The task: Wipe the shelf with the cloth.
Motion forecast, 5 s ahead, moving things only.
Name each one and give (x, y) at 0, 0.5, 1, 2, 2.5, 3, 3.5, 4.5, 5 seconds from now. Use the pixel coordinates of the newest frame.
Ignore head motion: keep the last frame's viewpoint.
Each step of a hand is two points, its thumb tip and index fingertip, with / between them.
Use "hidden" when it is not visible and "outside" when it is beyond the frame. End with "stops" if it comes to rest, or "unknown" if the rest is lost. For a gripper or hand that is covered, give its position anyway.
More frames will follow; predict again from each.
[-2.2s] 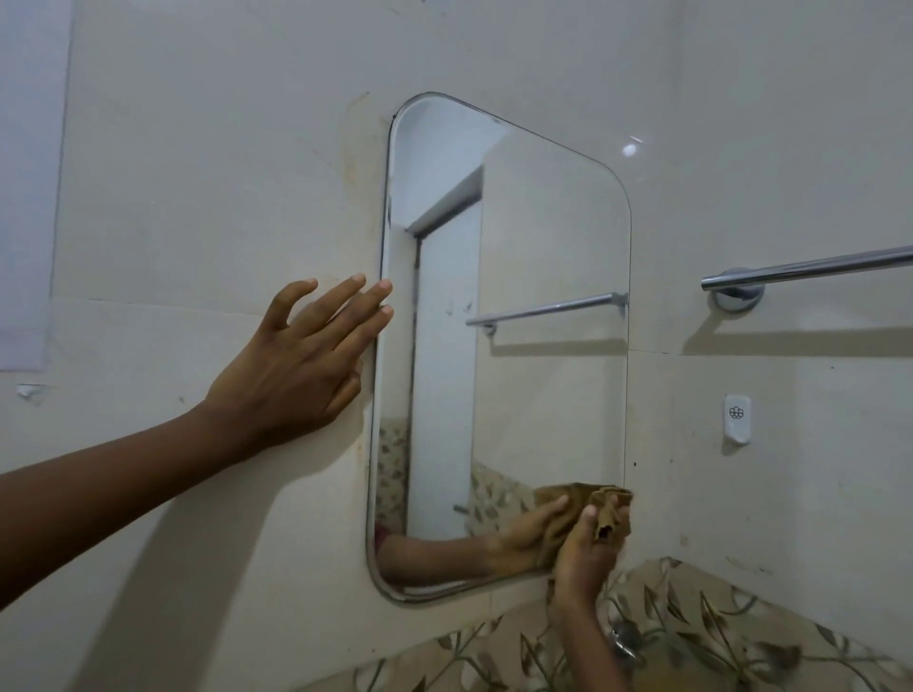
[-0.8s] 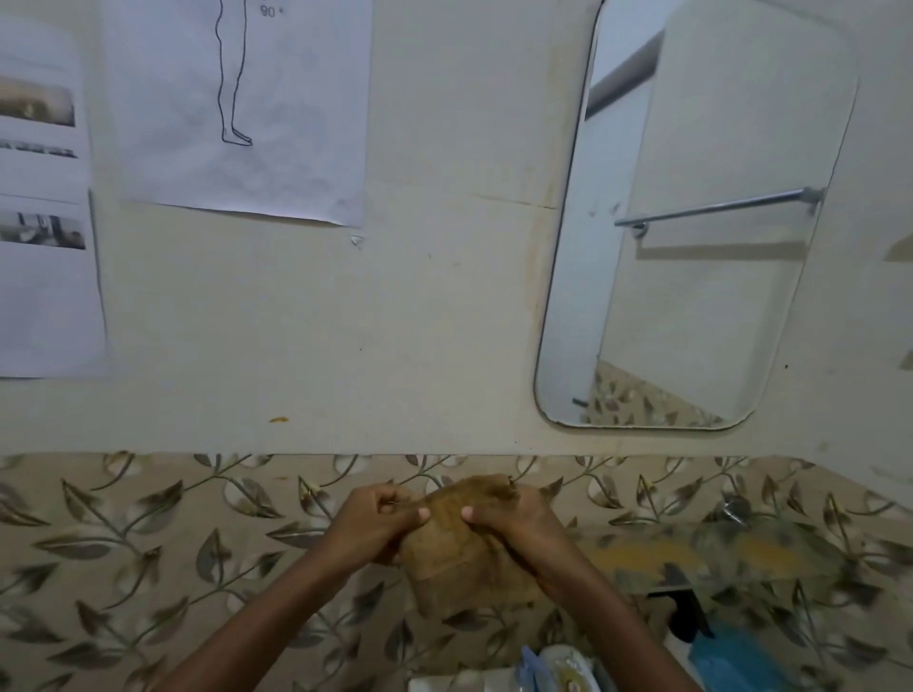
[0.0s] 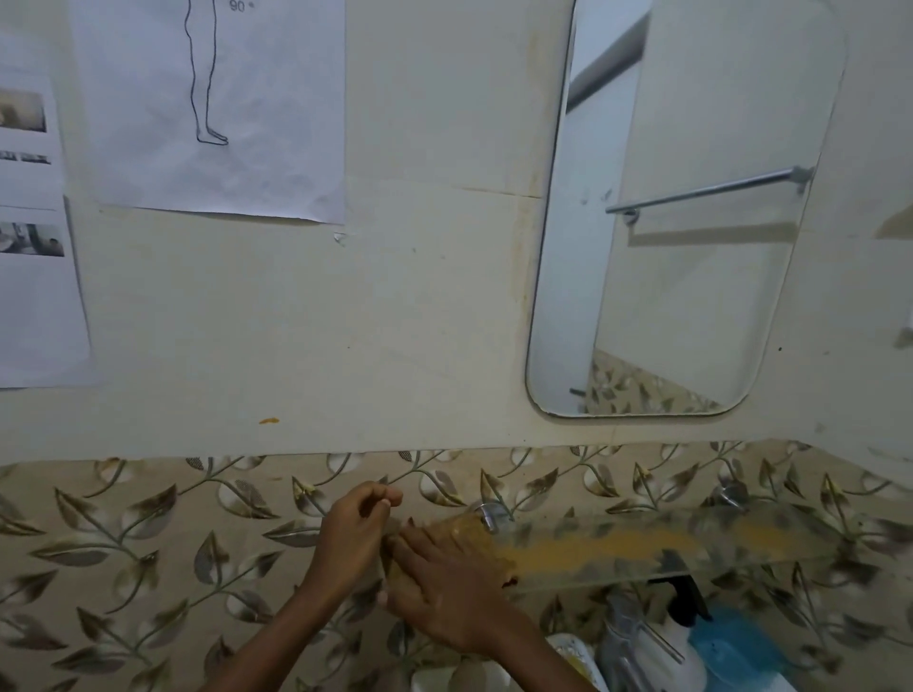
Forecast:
brown cloth: (464, 546) (540, 548) (571, 542) (665, 542) (706, 540) (741, 541) (764, 540) (827, 530) (725, 547)
left hand: (381, 499)/(401, 499) (402, 514)/(425, 513) (454, 529)/(460, 527) (463, 533)/(455, 533) (468, 538)/(453, 540) (470, 539)/(451, 539) (469, 534)/(454, 534) (464, 539)/(455, 529) (469, 541)/(452, 525)
right hand: (382, 592)/(390, 527) (506, 570)/(480, 536) (522, 537)/(504, 501) (595, 525)/(588, 503) (650, 522)/(646, 509) (682, 528)/(672, 513) (721, 533)/(711, 518) (760, 490)/(763, 502) (645, 501)/(666, 499)

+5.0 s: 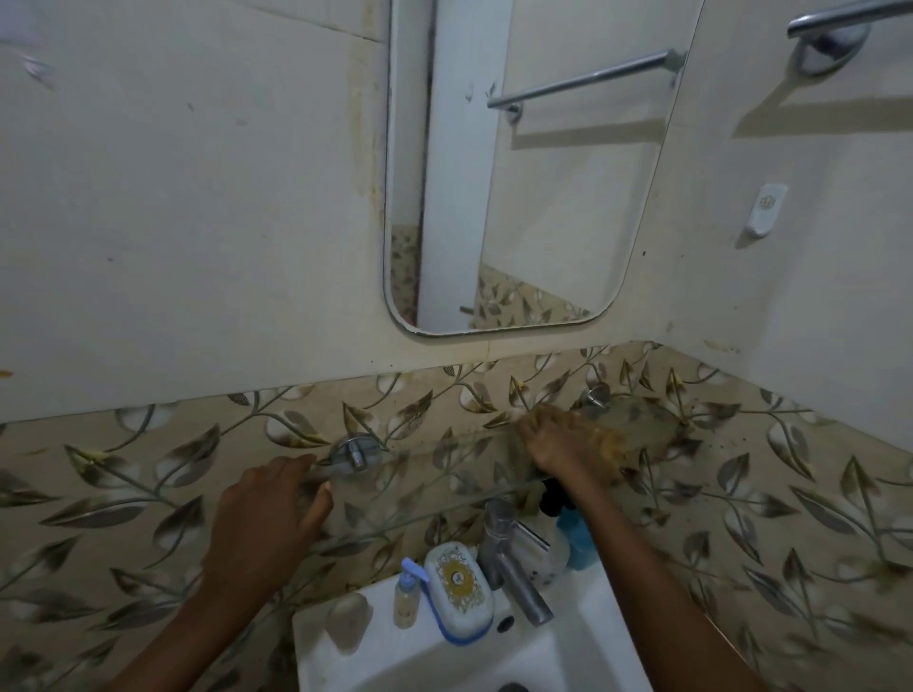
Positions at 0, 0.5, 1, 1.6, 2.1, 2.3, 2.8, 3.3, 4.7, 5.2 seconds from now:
brown cloth: (588, 445) (426, 490) (367, 507) (617, 426) (646, 411) (655, 425) (430, 492) (332, 509) (507, 458) (587, 431)
left hand: (326, 486)/(311, 469) (264, 480)/(271, 454) (232, 470)/(262, 449) (322, 484)/(327, 469) (326, 484)/(329, 476) (328, 483)/(330, 480) (253, 503)/(278, 477) (217, 486)/(249, 446) (316, 454)/(329, 448) (324, 453)/(334, 450)
right hand: (520, 414)/(540, 408) (347, 474)/(362, 448) (317, 553)/(291, 513) (590, 418)/(591, 410) (614, 386)/(613, 398) (603, 397)/(604, 408) (362, 470)/(347, 513) (261, 544)/(251, 517) (488, 480)/(468, 451) (560, 419)/(551, 413)

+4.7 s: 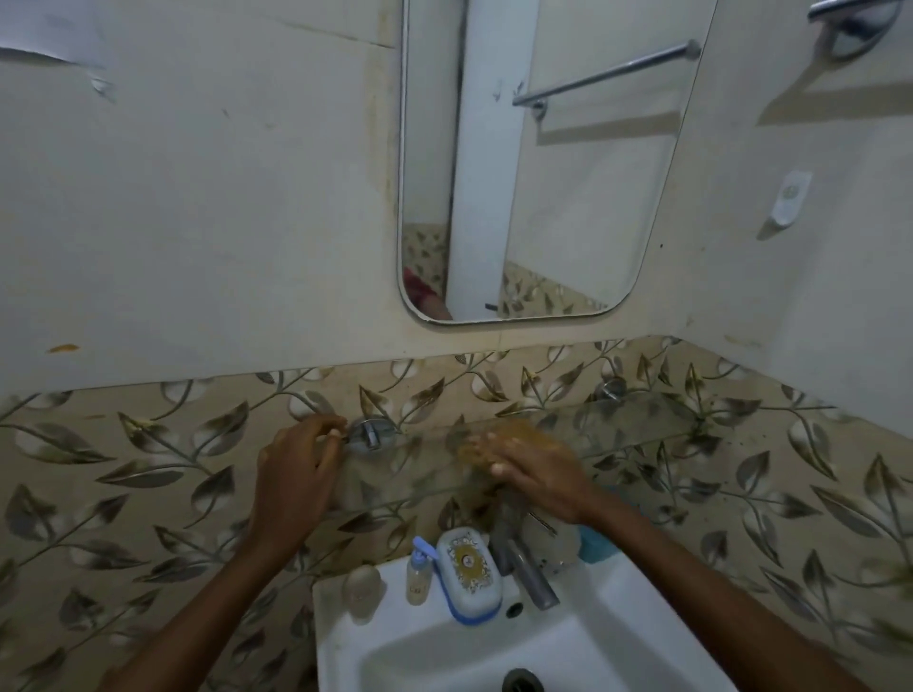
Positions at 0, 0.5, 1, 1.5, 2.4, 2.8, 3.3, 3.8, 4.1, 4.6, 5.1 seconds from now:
brown cloth: (514, 442) (598, 422) (582, 429) (566, 431) (628, 424) (659, 416) (678, 420) (682, 419) (672, 425) (530, 462) (326, 520)
left hand: (332, 429)/(346, 426) (339, 428)/(350, 428) (338, 427)/(351, 429) (336, 427)/(352, 428) (341, 431)/(351, 430) (342, 431)/(349, 428) (342, 429)/(350, 428) (340, 433)/(349, 431) (341, 428)/(349, 428) (322, 437)/(342, 423) (168, 484)/(194, 459)
right hand: (494, 462)/(477, 435) (570, 409)/(562, 404) (533, 420)/(527, 406) (553, 441)/(541, 421) (617, 413)/(614, 415) (629, 412)/(630, 409) (631, 395)/(631, 404) (632, 392)/(635, 399) (621, 400)/(628, 406) (478, 440)/(485, 422) (244, 496)/(237, 523)

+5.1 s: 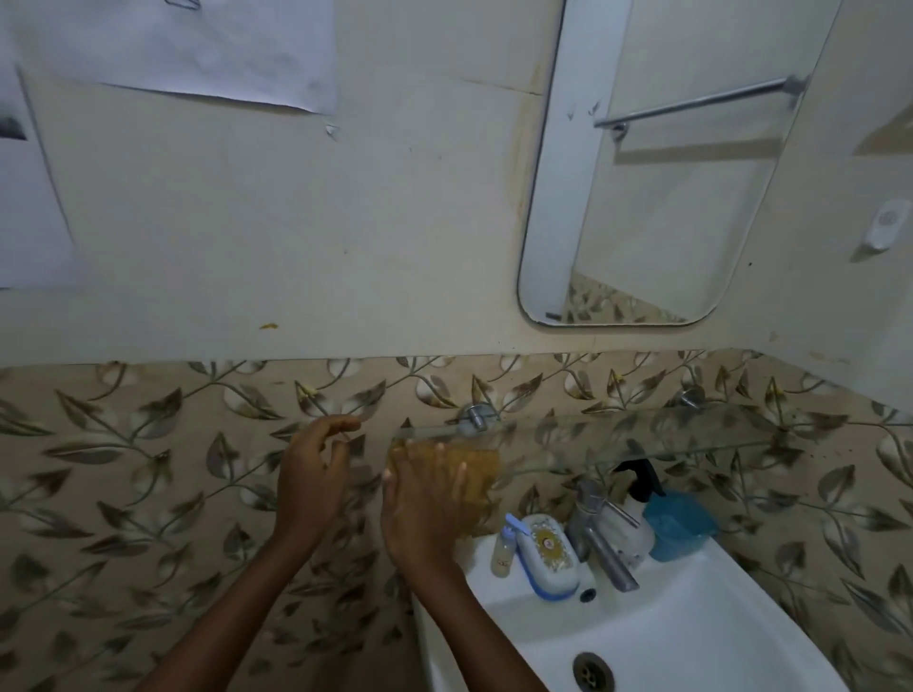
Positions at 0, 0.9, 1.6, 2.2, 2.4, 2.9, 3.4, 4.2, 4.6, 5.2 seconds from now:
brown cloth: (456, 481) (458, 454) (487, 470) (710, 445) (746, 428) (660, 421) (548, 431) (629, 527) (739, 587) (678, 504)
left hand: (339, 438)/(359, 421) (333, 431)/(338, 408) (374, 431)/(389, 415) (422, 421)/(441, 410) (451, 418)/(471, 403) (460, 417)/(463, 405) (490, 412)/(487, 396) (593, 469)/(582, 464) (566, 561)/(575, 564) (548, 516)/(565, 514)
right hand: (400, 452)/(380, 478) (480, 399)/(469, 395) (472, 497)/(453, 458) (679, 427)/(681, 429) (710, 410)/(712, 422) (615, 414)/(614, 424) (564, 385)/(517, 396) (623, 511)/(608, 482) (725, 578)/(722, 549) (689, 499)/(682, 490)

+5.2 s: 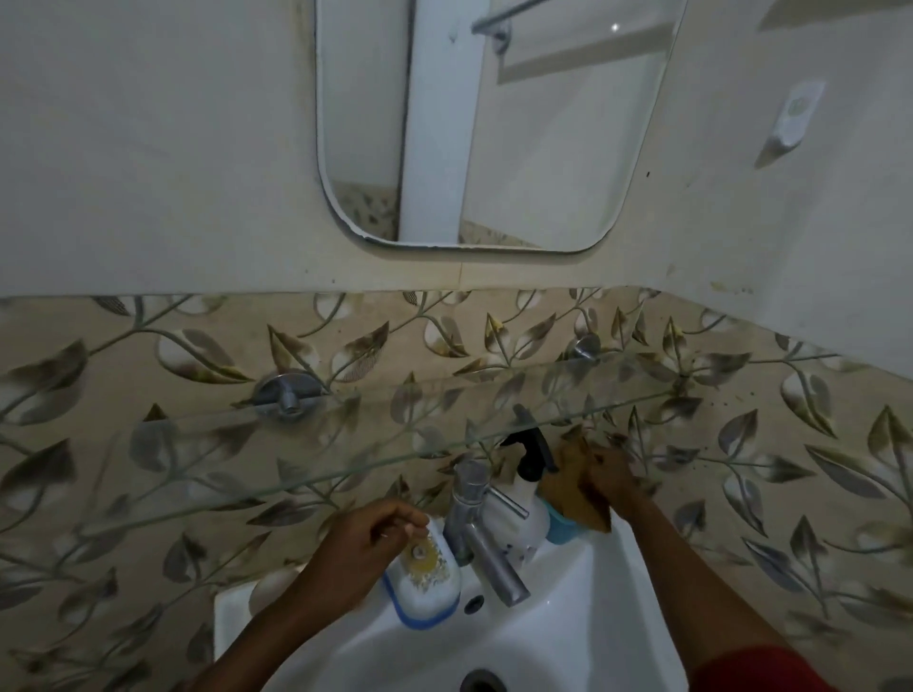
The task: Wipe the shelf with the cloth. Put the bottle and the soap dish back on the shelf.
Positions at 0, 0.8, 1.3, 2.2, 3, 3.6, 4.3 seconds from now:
beige oval bottle: (271, 592) (271, 592) (279, 596) (162, 409) (197, 397) (187, 394) (171, 387)
small clear bottle with blue pump: (355, 577) (355, 577) (355, 577) (357, 573) (422, 407) (333, 358) (331, 370)
white and blue soap dish: (424, 576) (424, 576) (424, 576) (424, 576) (424, 576) (424, 576) (417, 556)
left hand: (408, 523)/(428, 520) (390, 516)/(410, 519) (311, 630)/(285, 552) (187, 393)/(194, 344) (217, 405)/(212, 352) (218, 409)/(196, 331) (206, 413)/(150, 315)
right hand: (587, 469)/(580, 458) (624, 489)/(625, 480) (561, 674)/(545, 651) (319, 604)/(366, 566) (366, 433)/(389, 405) (313, 374)/(352, 343) (383, 601)/(455, 545)

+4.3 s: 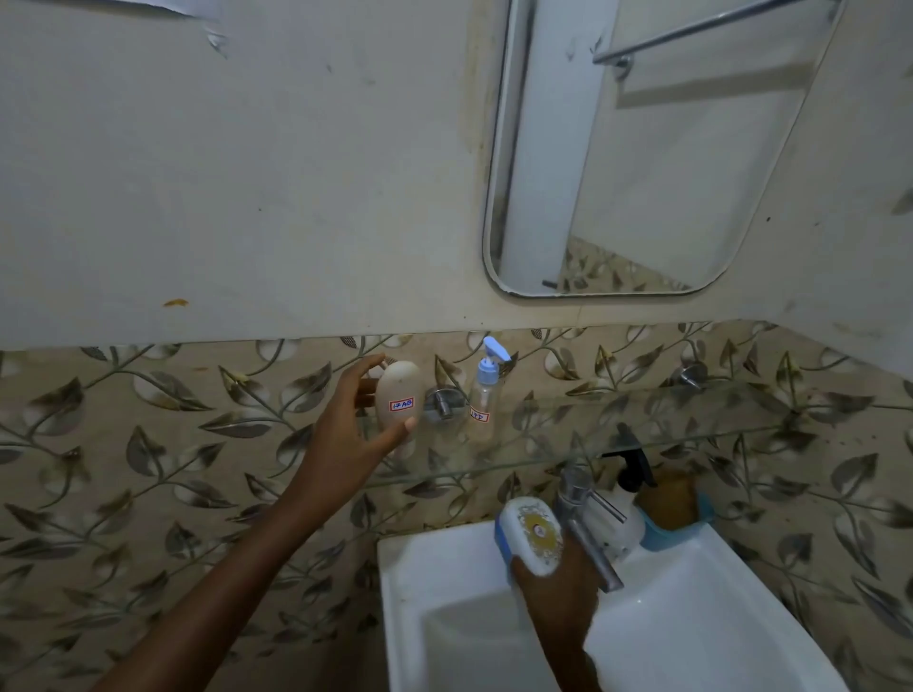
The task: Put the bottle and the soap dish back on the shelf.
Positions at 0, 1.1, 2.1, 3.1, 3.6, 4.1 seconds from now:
white and blue soap dish: (529, 537) (568, 418) (568, 418) (568, 418) (568, 418) (549, 405)
white spray bottle with black trigger: (618, 509) (618, 509) (772, 537) (777, 355) (797, 346) (797, 346)
left hand: (411, 419)/(390, 360) (428, 406)/(399, 351) (424, 404)/(401, 346) (411, 387)/(399, 343) (421, 414)/(407, 358) (410, 426)/(393, 375)
right hand: (502, 566)/(559, 534) (686, 502)/(676, 492) (753, 491)/(773, 494) (767, 313)/(776, 318) (711, 340)/(717, 328) (522, 414)/(539, 376)

